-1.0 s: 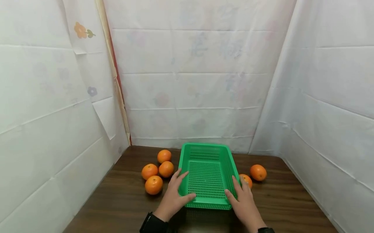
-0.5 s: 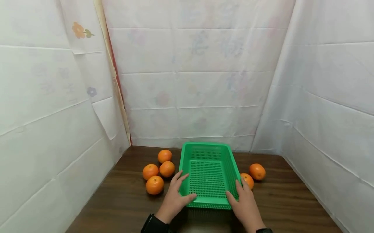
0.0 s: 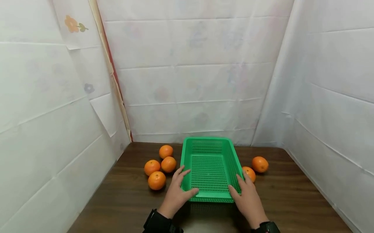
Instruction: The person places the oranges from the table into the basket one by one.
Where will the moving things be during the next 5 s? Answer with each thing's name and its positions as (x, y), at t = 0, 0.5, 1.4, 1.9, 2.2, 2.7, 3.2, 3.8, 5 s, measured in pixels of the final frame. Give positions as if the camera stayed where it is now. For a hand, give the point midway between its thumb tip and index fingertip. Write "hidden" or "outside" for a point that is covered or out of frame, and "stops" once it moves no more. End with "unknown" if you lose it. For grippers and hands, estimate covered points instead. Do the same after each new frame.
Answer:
orange: hidden hidden (251, 194) (250, 194) (251, 194) (252, 192) (251, 194) (253, 195) (261, 187)
right hand: (227, 181) (230, 177) (241, 186) (239, 194) (238, 195) (244, 192) (240, 194) (243, 195) (253, 185)

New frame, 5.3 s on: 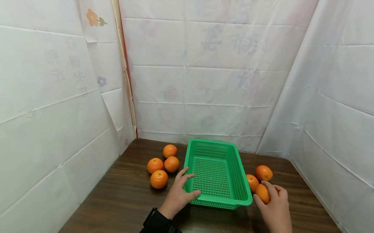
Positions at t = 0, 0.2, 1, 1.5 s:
orange: (263, 194) (258, 188) (236, 171) (228, 165)
right hand: (255, 190) (250, 184) (226, 169) (218, 162)

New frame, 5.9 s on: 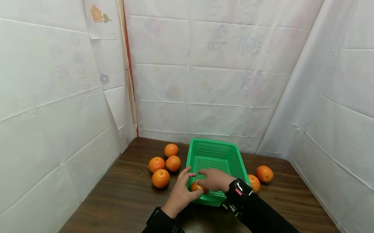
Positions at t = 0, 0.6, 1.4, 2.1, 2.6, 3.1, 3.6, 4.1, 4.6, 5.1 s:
right hand: (191, 179) (205, 181) (228, 183) (242, 191) (243, 191) (244, 190) (244, 190) (244, 190) (245, 191) (253, 188)

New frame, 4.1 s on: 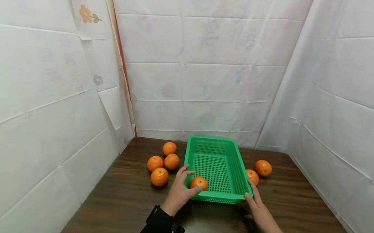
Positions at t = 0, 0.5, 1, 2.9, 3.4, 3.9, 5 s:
right hand: (242, 185) (243, 186) (251, 183) (239, 175) (238, 169) (235, 175) (238, 182)

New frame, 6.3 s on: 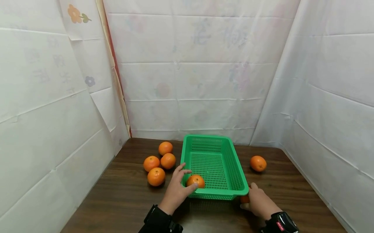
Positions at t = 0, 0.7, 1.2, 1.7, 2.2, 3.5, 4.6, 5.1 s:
orange: (246, 199) (246, 199) (248, 200) (248, 198) (250, 198) (259, 184) (248, 171) (242, 168)
right hand: (235, 200) (236, 202) (238, 202) (238, 200) (239, 199) (249, 183) (240, 171) (234, 168)

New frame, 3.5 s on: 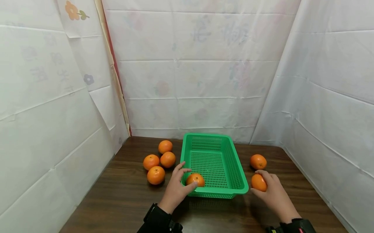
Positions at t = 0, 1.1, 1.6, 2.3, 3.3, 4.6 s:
orange: (259, 183) (248, 170) (242, 167) (238, 167) (231, 165) hidden
right hand: (249, 182) (240, 170) (234, 166) (229, 165) (223, 164) unknown

